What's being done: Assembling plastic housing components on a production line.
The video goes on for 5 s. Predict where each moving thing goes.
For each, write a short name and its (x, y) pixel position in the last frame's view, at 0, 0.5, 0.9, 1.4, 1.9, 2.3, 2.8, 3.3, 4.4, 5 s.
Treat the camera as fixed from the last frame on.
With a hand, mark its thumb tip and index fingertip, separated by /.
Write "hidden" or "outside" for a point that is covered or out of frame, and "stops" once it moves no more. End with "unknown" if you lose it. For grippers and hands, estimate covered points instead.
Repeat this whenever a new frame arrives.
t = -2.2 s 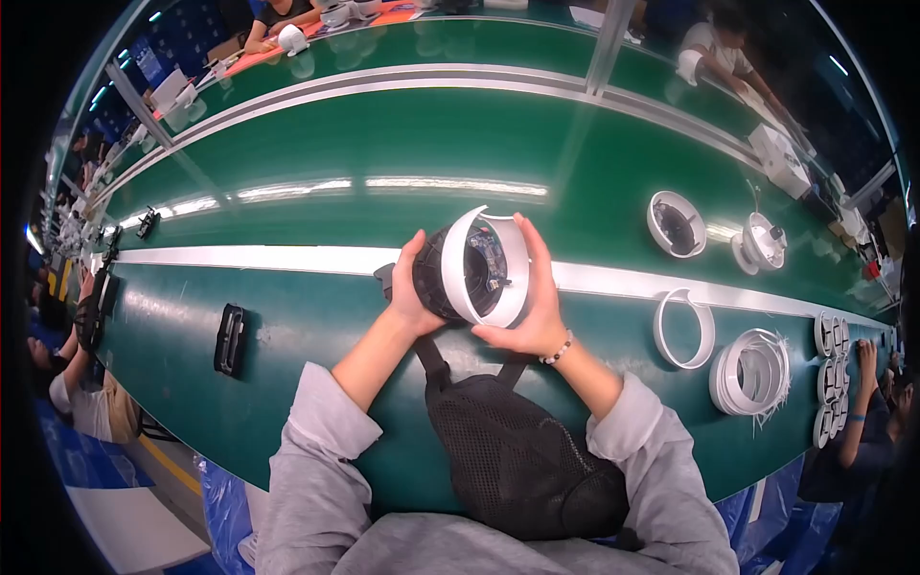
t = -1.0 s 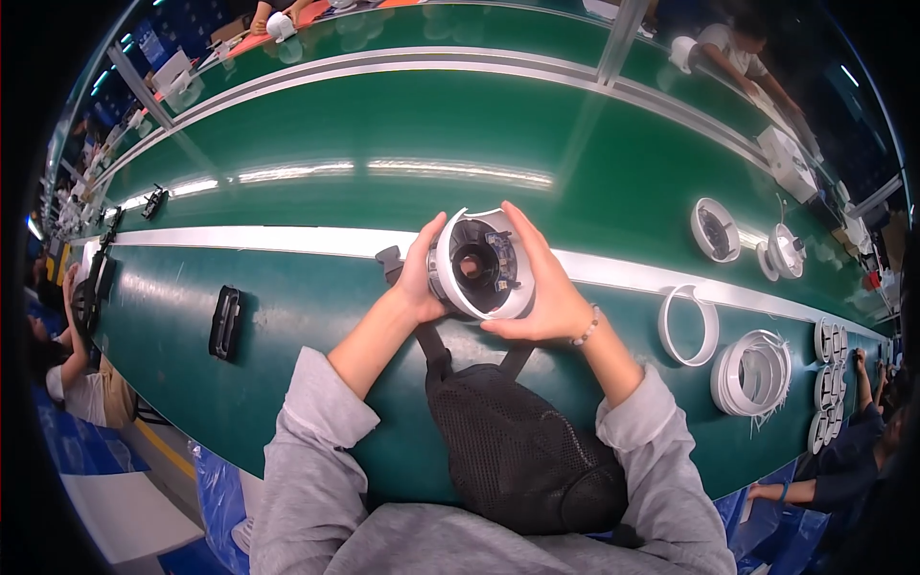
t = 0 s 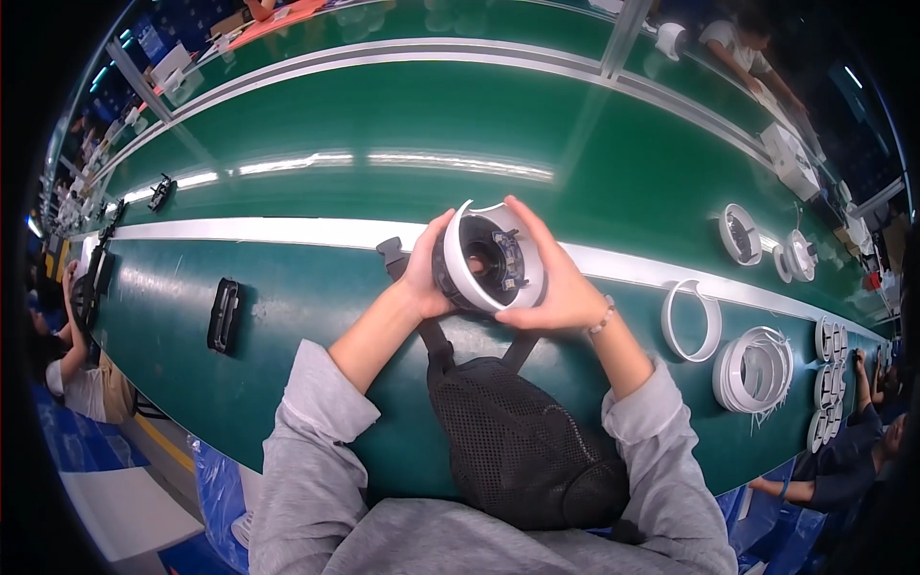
white plastic housing ring: (494, 257) (489, 265) (491, 260) (491, 262) (486, 258) (485, 269) (504, 259) (547, 246) (529, 159) (575, 172)
round black module with circuit board: (480, 262) (483, 266) (484, 261) (487, 262) (486, 259) (485, 271) (502, 254) (543, 245) (527, 161) (573, 173)
left hand: (451, 211)/(501, 228) (453, 211)/(503, 225) (454, 210)/(502, 223) (454, 212)/(502, 223) (450, 205)/(508, 219) (454, 217)/(507, 234) (465, 229)/(512, 228) (505, 218)/(501, 234) (499, 147)/(499, 175) (484, 185)/(483, 196)
right hand: (508, 316)/(514, 201) (504, 319)/(509, 202) (504, 317)/(516, 201) (503, 322)/(504, 210) (483, 314)/(522, 202) (487, 324)/(512, 212) (504, 280)/(535, 195) (584, 213)/(555, 216) (598, 224)/(595, 199) (709, 342)/(720, 343)

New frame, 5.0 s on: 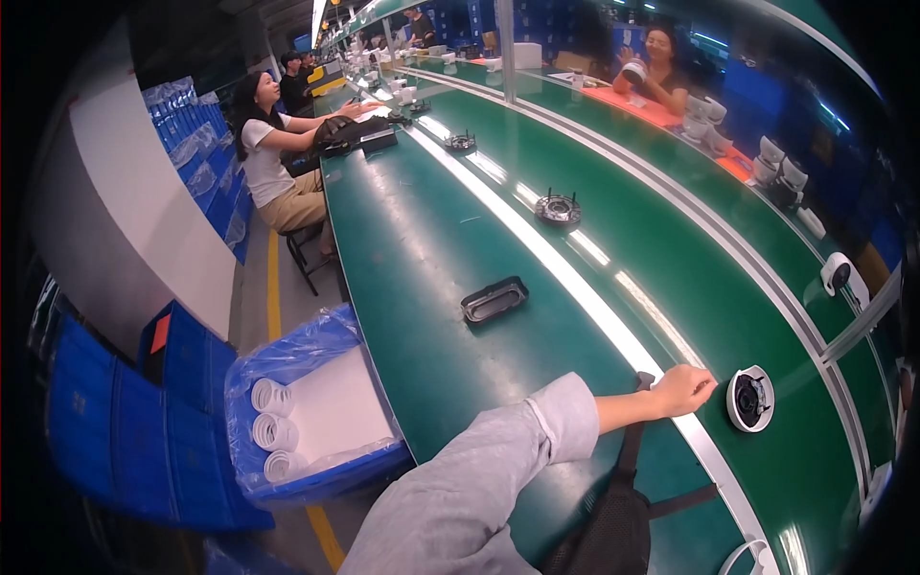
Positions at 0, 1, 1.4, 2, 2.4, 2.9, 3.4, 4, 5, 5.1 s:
white plastic housing ring: (746, 561) (723, 455) (724, 449) (720, 470) (715, 466) (738, 465) (730, 467) (715, 462) (722, 459) (723, 458)
round black module with circuit board: (558, 211) (558, 211) (558, 211) (558, 211) (558, 211) (716, 360) (727, 443) (713, 440) (714, 453) (715, 452)
left hand: (713, 383)/(705, 388) (700, 432)/(701, 448) (690, 450)/(694, 450) (686, 296)/(686, 294) (570, 232)/(553, 216) (685, 370)/(677, 324) (690, 467)/(712, 444) (702, 400)/(716, 432) (696, 408)/(712, 435) (696, 408)/(712, 435)
right hand: outside (683, 496)/(689, 487) (675, 471)/(749, 455) (683, 487)/(750, 461) (678, 486)/(743, 461) (735, 485)/(740, 457) (683, 489)/(750, 459) (667, 476)/(737, 463) (668, 474)/(745, 453) (667, 472)/(743, 452)

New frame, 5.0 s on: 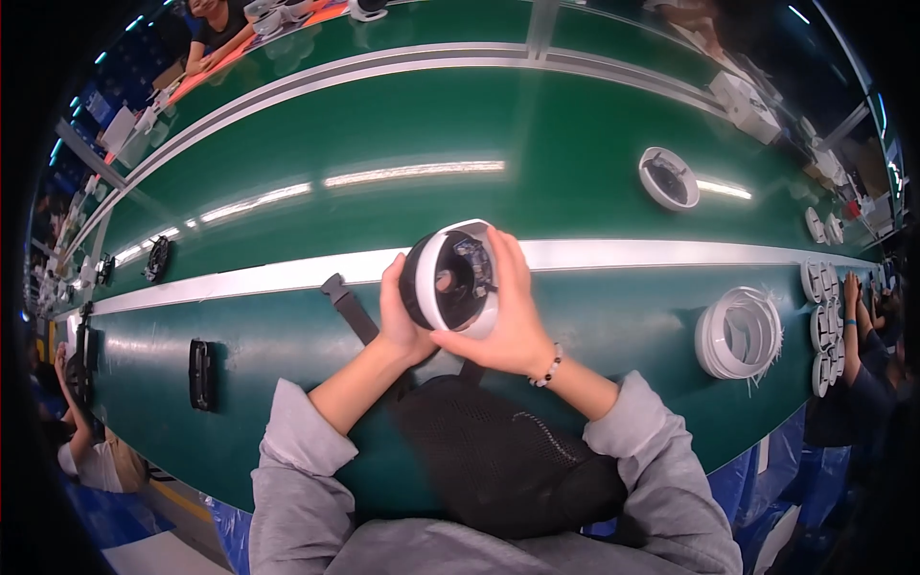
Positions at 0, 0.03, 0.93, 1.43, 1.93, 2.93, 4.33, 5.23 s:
white plastic housing ring: (460, 279) (461, 277) (463, 283) (464, 278) (468, 285) (487, 265) (655, 201) (655, 201)
round black module with circuit board: (448, 280) (450, 277) (465, 285) (464, 277) (470, 284) (484, 263) (653, 205) (653, 205)
left hand: (400, 251)/(457, 244) (400, 250)/(458, 244) (409, 250)/(474, 249) (432, 241)/(481, 243) (441, 239)/(487, 248) (452, 257)/(480, 240) (397, 230)/(396, 245) (448, 303)/(451, 296)
right hand: (446, 331)/(506, 225) (443, 331)/(504, 227) (442, 340)/(504, 228) (449, 336)/(504, 227) (451, 341)/(509, 230) (544, 242)/(554, 206) (535, 273)/(533, 255) (499, 312)/(521, 319)

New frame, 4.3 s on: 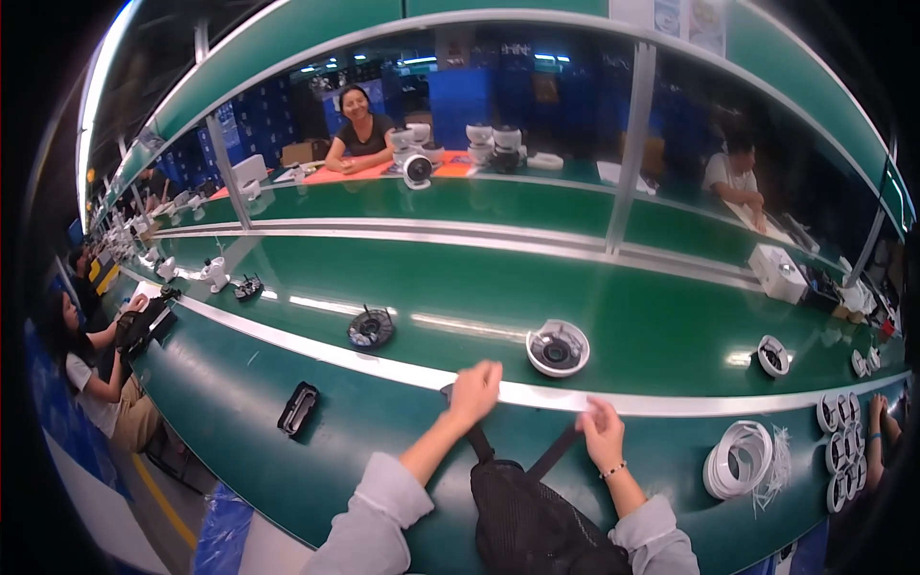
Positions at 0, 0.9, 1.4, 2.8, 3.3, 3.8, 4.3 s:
white plastic housing ring: hidden hidden hidden (755, 454) (754, 454) (585, 442) (569, 442)
round black module with circuit board: (369, 329) (369, 329) (369, 329) (369, 329) (369, 329) (369, 329) (505, 357)
left hand: (500, 368)/(494, 379) (524, 424)/(526, 420) (514, 424)/(518, 423) (489, 432)/(499, 405) (490, 436)/(501, 411) (493, 427)/(500, 402) (503, 350)/(486, 327)
right hand: (587, 414)/(588, 402) (557, 439)/(572, 446) (557, 434)/(570, 442) (711, 467)/(723, 459) (777, 447)/(782, 439) (609, 420)/(622, 423) (551, 481)/(582, 407)

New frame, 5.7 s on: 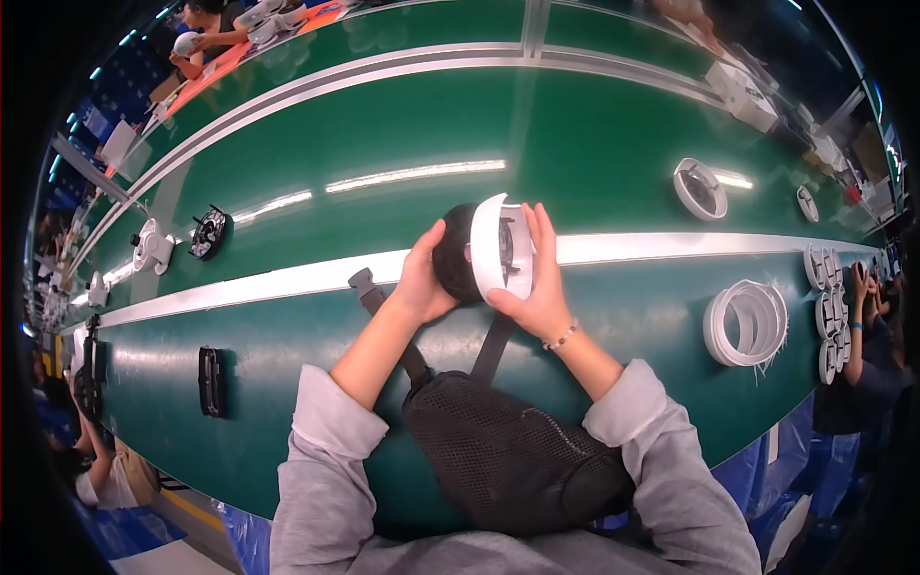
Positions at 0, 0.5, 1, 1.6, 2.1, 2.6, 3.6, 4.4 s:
white plastic housing ring: (502, 250) (483, 256) (479, 259) (489, 259) (470, 269) (459, 278) (392, 170) (392, 171)
round black module with circuit board: (469, 253) (472, 260) (471, 262) (476, 264) (471, 271) (459, 280) (389, 173) (392, 174)
white plastic housing ring: hidden hidden hidden hidden hidden hidden (754, 326) (462, 326)
left hand: (434, 215)/(488, 220) (426, 218)/(484, 219) (427, 215)/(487, 218) (437, 216)/(494, 223) (427, 214)/(496, 222) (441, 248)/(484, 237) (364, 164)/(351, 154) (286, 225)/(267, 217)
right hand: (483, 294)/(542, 207) (457, 309)/(533, 202) (460, 312)/(526, 203) (478, 313)/(525, 196) (462, 321)/(513, 204) (449, 325)/(498, 213) (794, 328)/(798, 328) (458, 368)/(493, 264)

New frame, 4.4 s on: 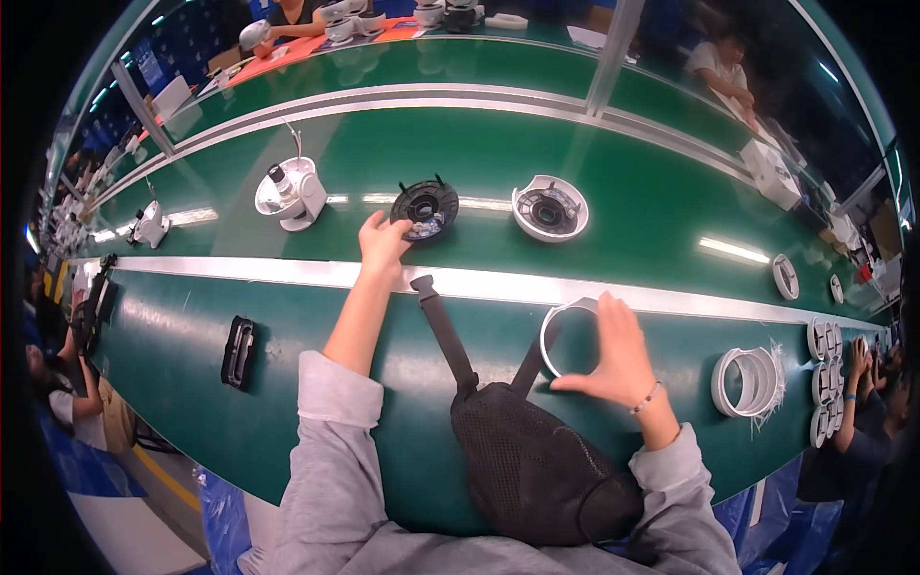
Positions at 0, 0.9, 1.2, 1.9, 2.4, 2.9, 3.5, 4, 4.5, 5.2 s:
white plastic housing ring: (578, 341) (496, 278) (463, 296) (409, 288) (383, 295) (352, 292) (361, 296) (341, 287) (350, 279) (237, 200)
round black module with circuit board: (424, 211) (453, 260) (414, 284) (346, 282) (320, 287) (279, 281) (275, 289) (263, 272) (285, 262) (219, 202)
left hand: (414, 221)/(385, 208) (464, 317)/(492, 261) (396, 228)/(480, 256) (377, 234)/(441, 254) (364, 238)/(421, 257) (342, 232)/(402, 256) (344, 279)/(377, 273) (306, 262)/(350, 252) (316, 250)/(324, 253) (214, 209)/(223, 200)
right hand: (566, 375)/(611, 297) (473, 325)/(547, 229) (457, 361)/(486, 232) (389, 342)/(456, 236) (363, 345)/(417, 245) (344, 340)/(383, 242) (340, 332)/(371, 252) (354, 276)/(384, 250) (388, 255)/(388, 283) (470, 337)/(483, 321)

